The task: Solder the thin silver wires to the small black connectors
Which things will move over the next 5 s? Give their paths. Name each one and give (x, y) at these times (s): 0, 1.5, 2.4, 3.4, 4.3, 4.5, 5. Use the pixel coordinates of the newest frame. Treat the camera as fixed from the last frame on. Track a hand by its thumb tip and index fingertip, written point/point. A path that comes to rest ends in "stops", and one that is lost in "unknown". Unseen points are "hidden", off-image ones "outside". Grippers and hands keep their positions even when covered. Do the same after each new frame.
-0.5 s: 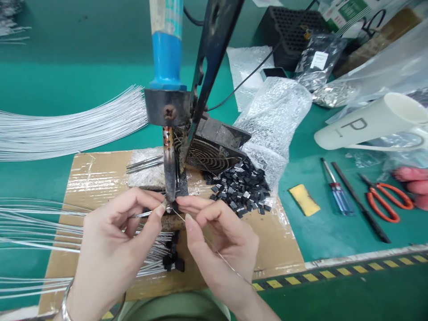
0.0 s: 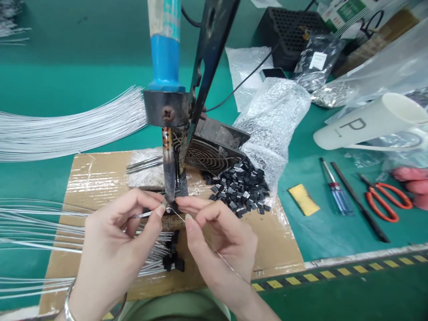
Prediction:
thin solder wire: (217, 252) (212, 254) (211, 256) (209, 256) (210, 256) (209, 256) (234, 244)
small black connector: (173, 207) (174, 208) (174, 208) (174, 208) (173, 208) (173, 208) (171, 215)
left hand: (162, 208)/(164, 213) (162, 212)/(164, 218) (161, 212)/(165, 219) (161, 213)/(164, 221) (161, 211)/(163, 221) (163, 212)/(165, 220) (158, 216)/(161, 223)
right hand: (183, 221)/(190, 235) (183, 222)/(186, 235) (181, 222)/(184, 234) (179, 222)/(182, 233) (179, 221)/(181, 233) (180, 221)/(181, 234) (211, 213)/(211, 221)

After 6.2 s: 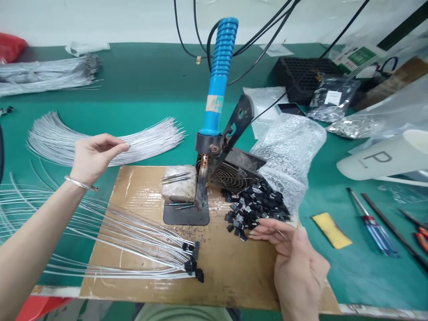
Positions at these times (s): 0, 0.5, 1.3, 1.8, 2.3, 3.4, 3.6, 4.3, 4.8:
thin solder wire: (289, 241) (290, 244) (236, 277) (236, 274) (236, 272) (243, 254) (234, 259) (238, 259) (240, 257)
small set of silver wires: (120, 146) (100, 175) (108, 210) (109, 217) (112, 224) (131, 224) stops
left hand: (123, 142)/(126, 146) (112, 170)/(104, 172) (166, 245)/(155, 253) (174, 247)/(168, 251) (197, 261)/(197, 272) (199, 239)/(192, 252) (199, 240)/(191, 251) (193, 241)/(189, 254) (195, 241)/(192, 253)
right hand: (299, 226)/(264, 225) (296, 232)/(265, 233) (199, 256)/(205, 279) unknown

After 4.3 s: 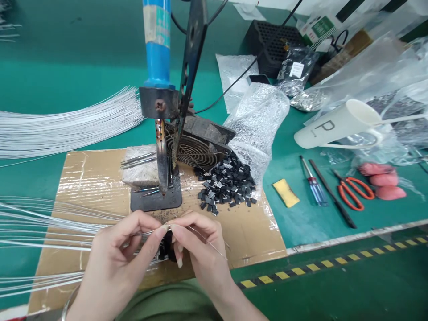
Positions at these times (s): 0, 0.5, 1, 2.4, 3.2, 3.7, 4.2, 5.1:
thin solder wire: (205, 239) (207, 237) (208, 232) (205, 235) (212, 231) (209, 235) (245, 240) (233, 225)
small black connector: hidden hidden hidden hidden hidden hidden (213, 210) (200, 208)
left hand: (161, 229)/(160, 242) (163, 229)/(162, 240) (161, 225)/(159, 234) (157, 225)/(159, 228) (160, 227)/(161, 231) (158, 224)/(158, 228) (156, 220)/(158, 220) (155, 218)/(153, 220)
right hand: (172, 227)/(171, 233) (176, 225)/(173, 231) (176, 221)/(171, 227) (171, 221)/(168, 225) (176, 223)/(173, 228) (181, 218)/(169, 222) (216, 211)/(216, 211) (197, 208)/(199, 214)

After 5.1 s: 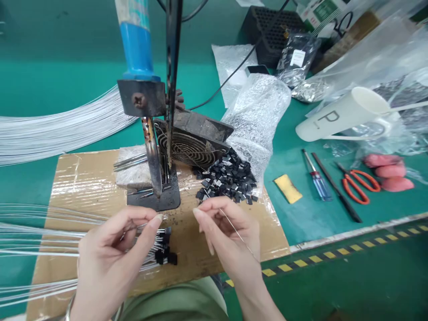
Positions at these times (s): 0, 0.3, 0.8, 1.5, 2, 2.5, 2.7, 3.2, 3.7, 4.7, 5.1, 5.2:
thin solder wire: (233, 226) (225, 226) (216, 227) (210, 231) (213, 234) (209, 240) (208, 245) (209, 237) (208, 237) stops
small set of silver wires: (68, 235) (69, 233) (70, 231) (73, 231) (72, 229) (67, 230) (66, 230) (63, 227) (62, 226) (59, 228) stops
small black connector: (198, 210) (184, 212) (175, 213) (167, 214) (170, 214) (167, 210) (166, 207) (164, 201) stops
left hand: (152, 222)/(151, 223) (152, 218)/(151, 220) (154, 220)/(151, 221) (163, 224)/(161, 229) (162, 217)/(161, 225) (157, 212)/(157, 219) (155, 209)/(158, 215) (155, 203)/(157, 208) (152, 203)/(155, 207) stops
right hand: (195, 209)/(198, 215) (186, 207)/(185, 208) (176, 209)/(176, 211) (163, 216)/(168, 219) (202, 207)/(175, 199) (192, 217)/(195, 235) (181, 222)/(187, 234) (180, 216)/(185, 229) (179, 214)/(184, 228) stops

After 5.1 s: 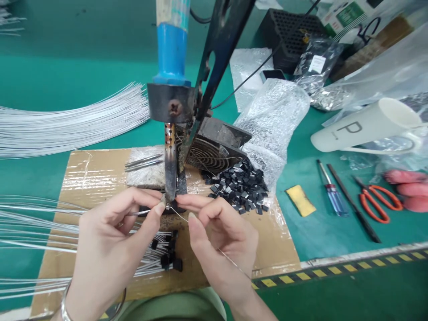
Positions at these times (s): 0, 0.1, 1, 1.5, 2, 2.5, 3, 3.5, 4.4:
thin solder wire: (218, 250) (218, 250) (216, 250) (216, 250) (215, 252) (213, 254) stops
right hand: (186, 218)/(193, 235) (186, 218)/(193, 235) (185, 219)/(192, 235) (183, 219)/(191, 234) (181, 221)/(189, 234) (181, 221)/(186, 234) (180, 221)/(184, 234) stops

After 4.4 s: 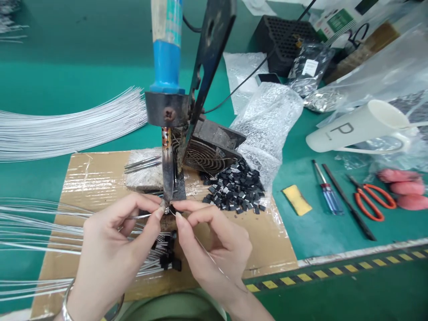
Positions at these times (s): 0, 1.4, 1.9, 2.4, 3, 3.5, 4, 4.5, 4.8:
thin solder wire: (208, 254) (262, 218) (267, 219) (216, 259) (214, 258) (215, 263) (216, 242) (216, 254) (216, 251)
small set of silver wires: (71, 229) (83, 209) (83, 209) (83, 209) (83, 209) (83, 209) hidden hidden hidden
small black connector: (171, 209) (172, 224) stops
small set of silver wires: hidden (78, 135) (39, 159) (79, 239) (64, 231) (78, 229) stops
left hand: (160, 210)/(164, 216) (72, 127)/(80, 132) (43, 133)/(42, 138) (118, 246)/(112, 250) (137, 246)/(132, 261) (168, 247)/(167, 263) (168, 235)/(165, 251) (169, 237)/(167, 249) (165, 238)/(163, 245)
right hand: (178, 220)/(181, 233) (271, 202)/(241, 203) (275, 205)/(243, 206) (174, 253)/(178, 259) (166, 245)/(176, 260) (175, 244)/(179, 263) (209, 220)/(182, 235) (175, 235)/(174, 246) (178, 232)/(167, 236)

